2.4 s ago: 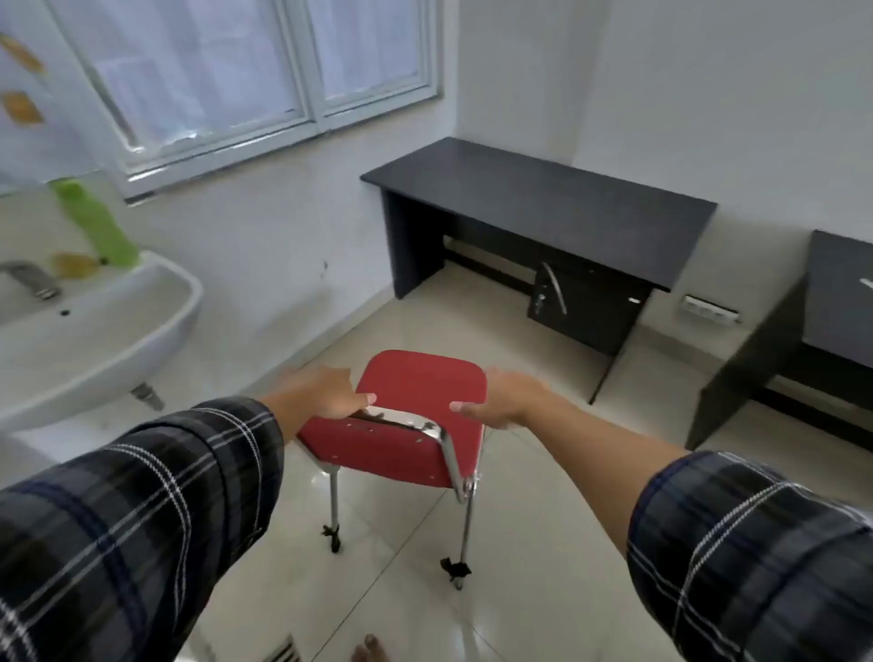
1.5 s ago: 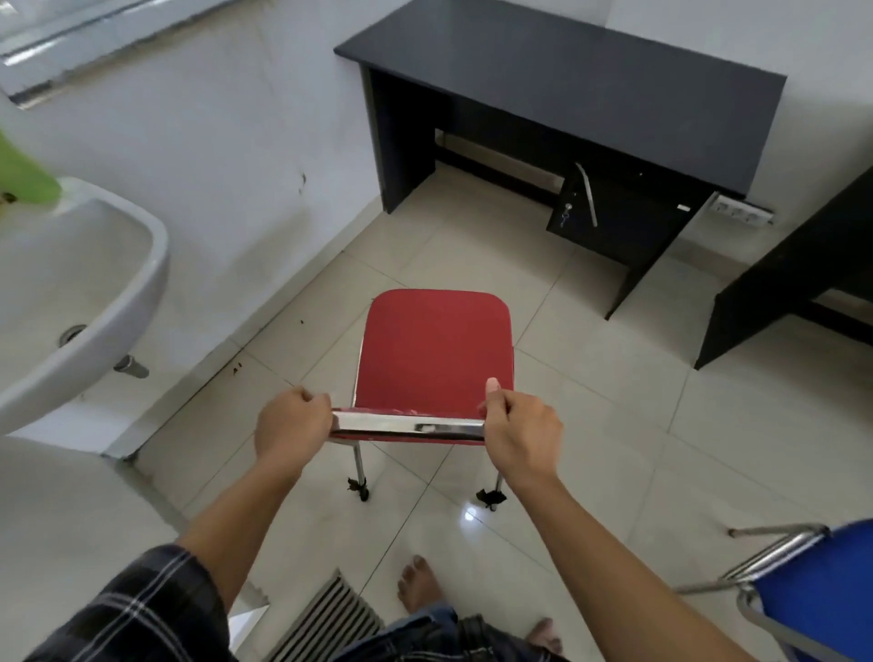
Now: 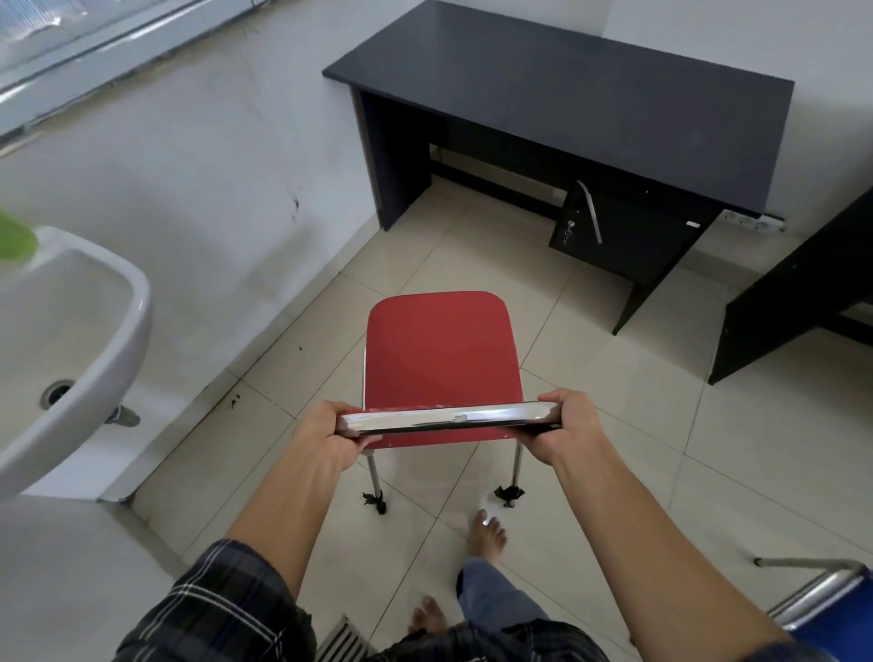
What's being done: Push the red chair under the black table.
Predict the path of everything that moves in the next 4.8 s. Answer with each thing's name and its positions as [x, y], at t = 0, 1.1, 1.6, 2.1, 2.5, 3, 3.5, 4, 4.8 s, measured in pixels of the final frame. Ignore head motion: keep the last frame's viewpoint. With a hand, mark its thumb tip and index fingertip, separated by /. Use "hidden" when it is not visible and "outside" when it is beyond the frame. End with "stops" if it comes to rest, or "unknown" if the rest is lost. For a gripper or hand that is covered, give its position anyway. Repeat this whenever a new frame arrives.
red padded chair with chrome frame: [439, 382] [446, 258] [432, 219] [434, 176] [432, 155] [413, 135] [404, 125] stops
left hand: [357, 423]/[361, 418] [382, 276]/[381, 268] [366, 226]/[366, 218] [372, 168]/[375, 162] [370, 131]/[372, 127] [350, 93]/[350, 91] [352, 61]/[351, 59] [358, 49]/[358, 47] [349, 32]/[351, 54]
right hand: [532, 408]/[531, 398] [516, 253]/[515, 254] [492, 209]/[492, 211] [488, 163]/[486, 168] [480, 137]/[480, 151] [443, 108]/[447, 115] [429, 90]/[433, 101] [430, 81]/[434, 94] [437, 78]/[429, 82]

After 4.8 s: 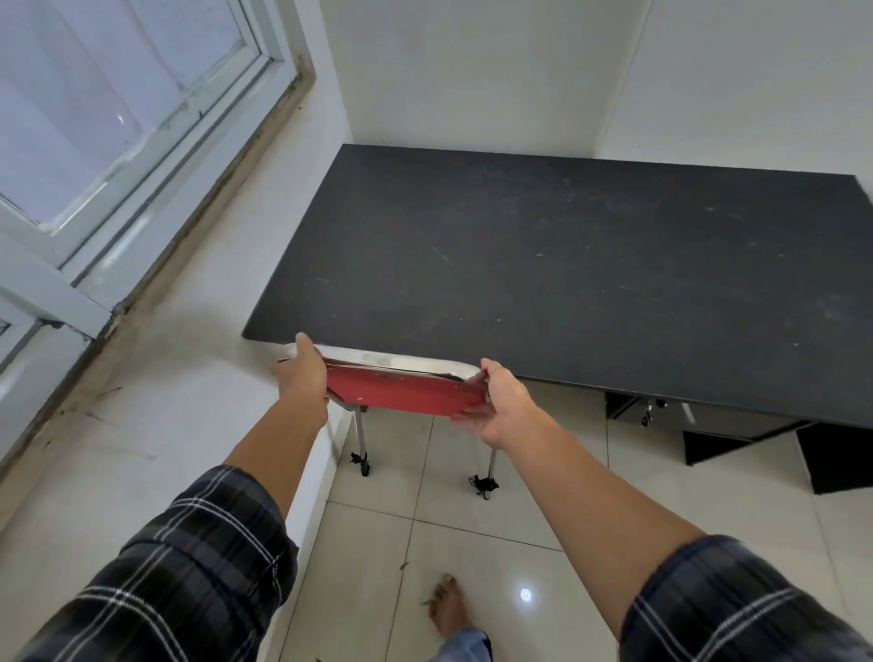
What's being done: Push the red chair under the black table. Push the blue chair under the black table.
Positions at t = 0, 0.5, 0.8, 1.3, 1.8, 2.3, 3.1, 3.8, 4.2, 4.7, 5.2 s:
red padded chair with chrome frame: [405, 393] [430, 398] stops
left hand: [299, 339]/[307, 357] [632, 454]/[571, 408] outside outside unknown
right hand: [473, 364]/[467, 383] [696, 506]/[741, 474] outside outside unknown

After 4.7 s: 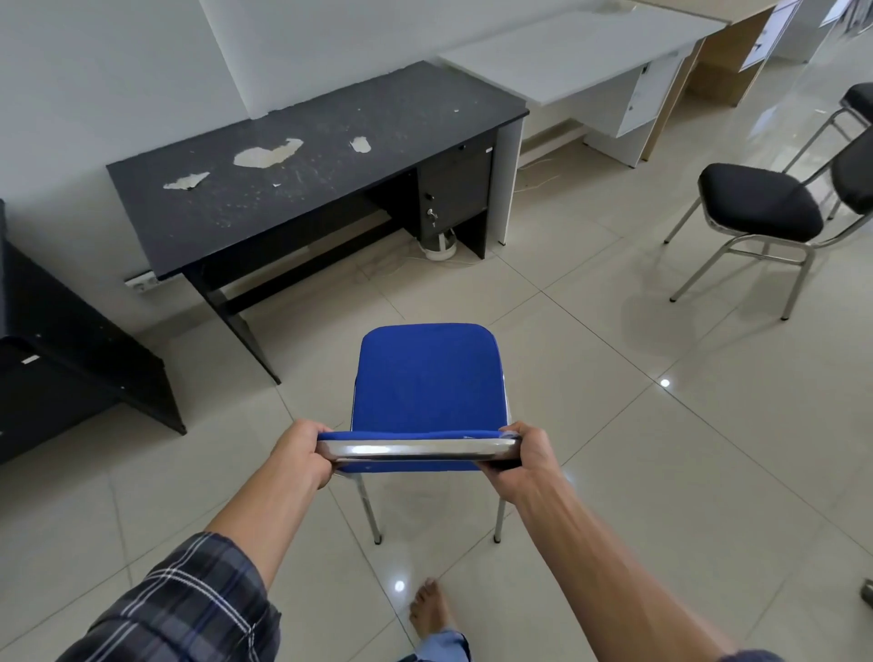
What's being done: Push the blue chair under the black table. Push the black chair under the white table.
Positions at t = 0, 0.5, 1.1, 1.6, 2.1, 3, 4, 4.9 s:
blue padded chair with chrome frame: [428, 405] [410, 369] [378, 316] [340, 296] [307, 288] [305, 292] [293, 282] [293, 282]
left hand: [329, 445]/[327, 435] [316, 374]/[311, 365] [304, 291]/[299, 286] [269, 261]/[267, 259] [224, 232]/[222, 227] [223, 213]/[220, 215] [343, 196]/[313, 197] [821, 200]/[796, 172]
right hand: [492, 441]/[496, 434] [458, 365]/[460, 361] [421, 270]/[423, 266] [374, 226]/[374, 226] [324, 197]/[325, 199] [312, 183]/[313, 187] [387, 202]/[410, 194] [855, 220]/outside

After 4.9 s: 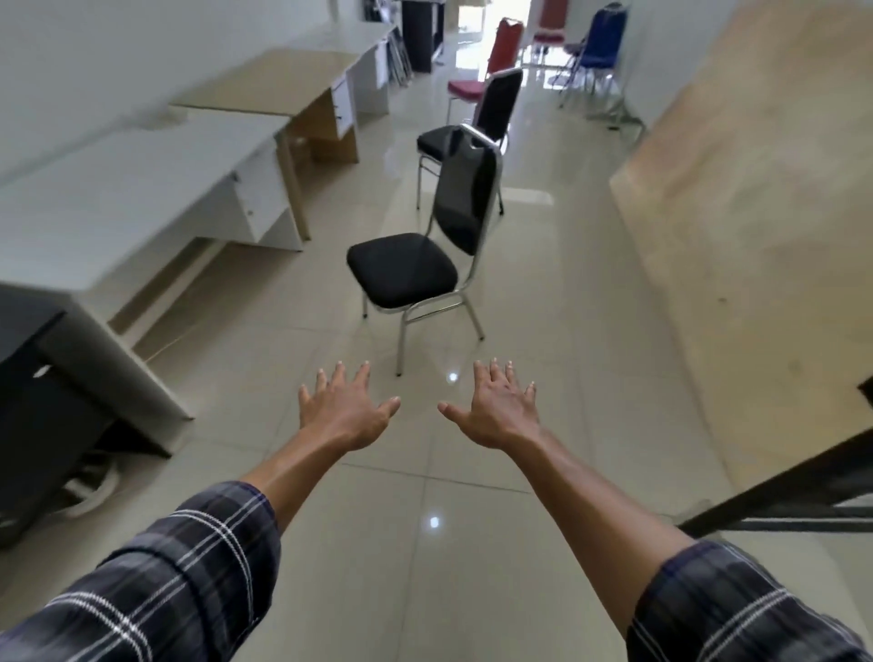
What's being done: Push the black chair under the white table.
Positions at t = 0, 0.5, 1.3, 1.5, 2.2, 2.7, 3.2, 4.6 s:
black padded chair with chrome frame: [426, 252] [426, 252] [426, 252] [426, 252] [426, 252] [409, 260] [411, 262] [333, 271]
left hand: [399, 393]/[364, 355] [486, 265]/[462, 242] [516, 158]/[492, 150] [502, 143]/[477, 137] [465, 126]/[439, 128] [473, 127]/[476, 153] [481, 160]/[474, 162] [390, 172]/[387, 173]
right hand: [440, 399]/[482, 355] [510, 274]/[542, 253] [526, 163]/[537, 151] [515, 144]/[516, 134] [472, 132]/[455, 120] [464, 146]/[460, 153] [462, 144]/[456, 146] [383, 152]/[379, 154]

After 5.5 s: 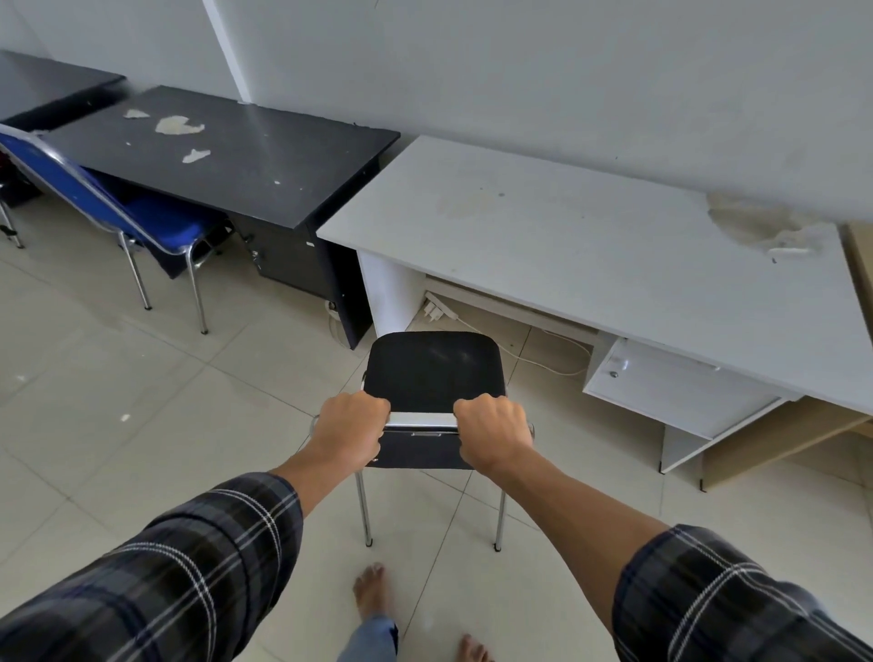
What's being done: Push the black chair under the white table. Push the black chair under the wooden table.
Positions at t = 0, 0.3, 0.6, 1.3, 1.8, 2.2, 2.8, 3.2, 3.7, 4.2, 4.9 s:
black padded chair with chrome frame: [431, 400] [426, 371] [419, 352] [407, 320] [405, 304] [399, 287] [404, 283] [410, 288] stops
left hand: [377, 429]/[375, 415] [367, 391]/[368, 378] [365, 362]/[368, 345] [352, 302]/[350, 300] [358, 272]/[352, 271] [364, 249]/[356, 245] [368, 250]/[365, 230] [391, 284]/[390, 232] [573, 413]/[591, 352] outside unknown
right hand: [466, 431]/[464, 419] [446, 393]/[447, 384] [424, 371]/[428, 356] [420, 323]/[418, 318] [432, 298]/[428, 291] [434, 271]/[429, 267] [438, 268]/[437, 259] [418, 294]/[445, 252] [594, 463]/[677, 428] outside unknown

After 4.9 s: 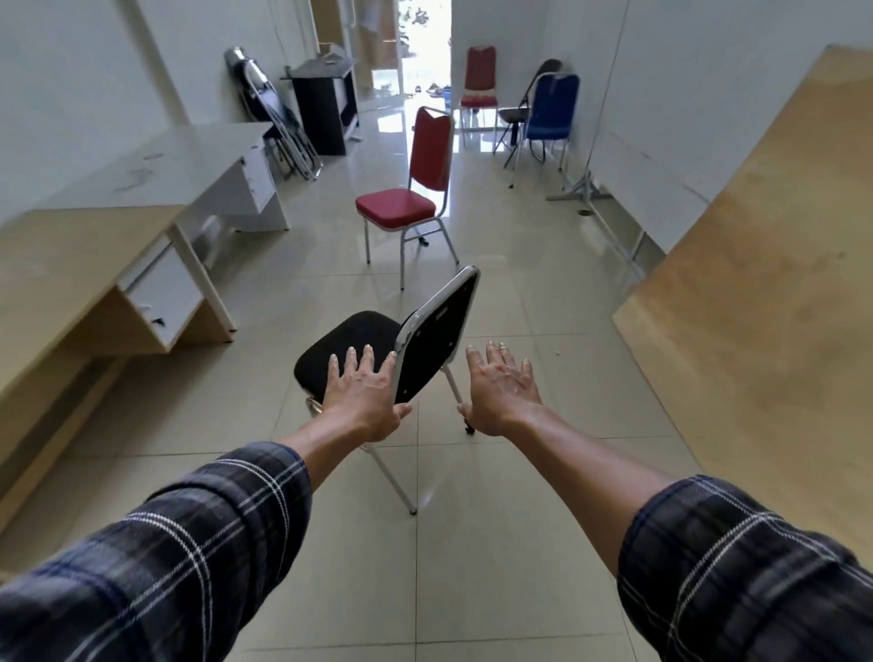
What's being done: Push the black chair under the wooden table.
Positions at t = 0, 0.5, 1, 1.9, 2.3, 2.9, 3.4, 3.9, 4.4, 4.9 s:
black padded chair with chrome frame: [389, 352] [389, 352] [389, 352] [378, 373] [378, 373] [374, 370] [340, 368] [287, 393] [227, 413] [190, 419]
left hand: [411, 399]/[390, 344] [438, 318]/[413, 277] [441, 306]/[413, 274] [431, 320]/[427, 321] [433, 322]/[421, 319] [419, 316]/[414, 316] [368, 311]/[366, 310] [305, 334]/[305, 334] [243, 336]/[236, 338] [202, 334]/[193, 337]
right hand: [460, 401]/[473, 341] [478, 311]/[479, 266] [471, 274]/[459, 244] [466, 297]/[462, 293] [464, 304]/[455, 296] [452, 287]/[448, 287] [404, 278]/[400, 279] [342, 293]/[339, 292] [270, 294]/[268, 294] [224, 295]/[222, 294]

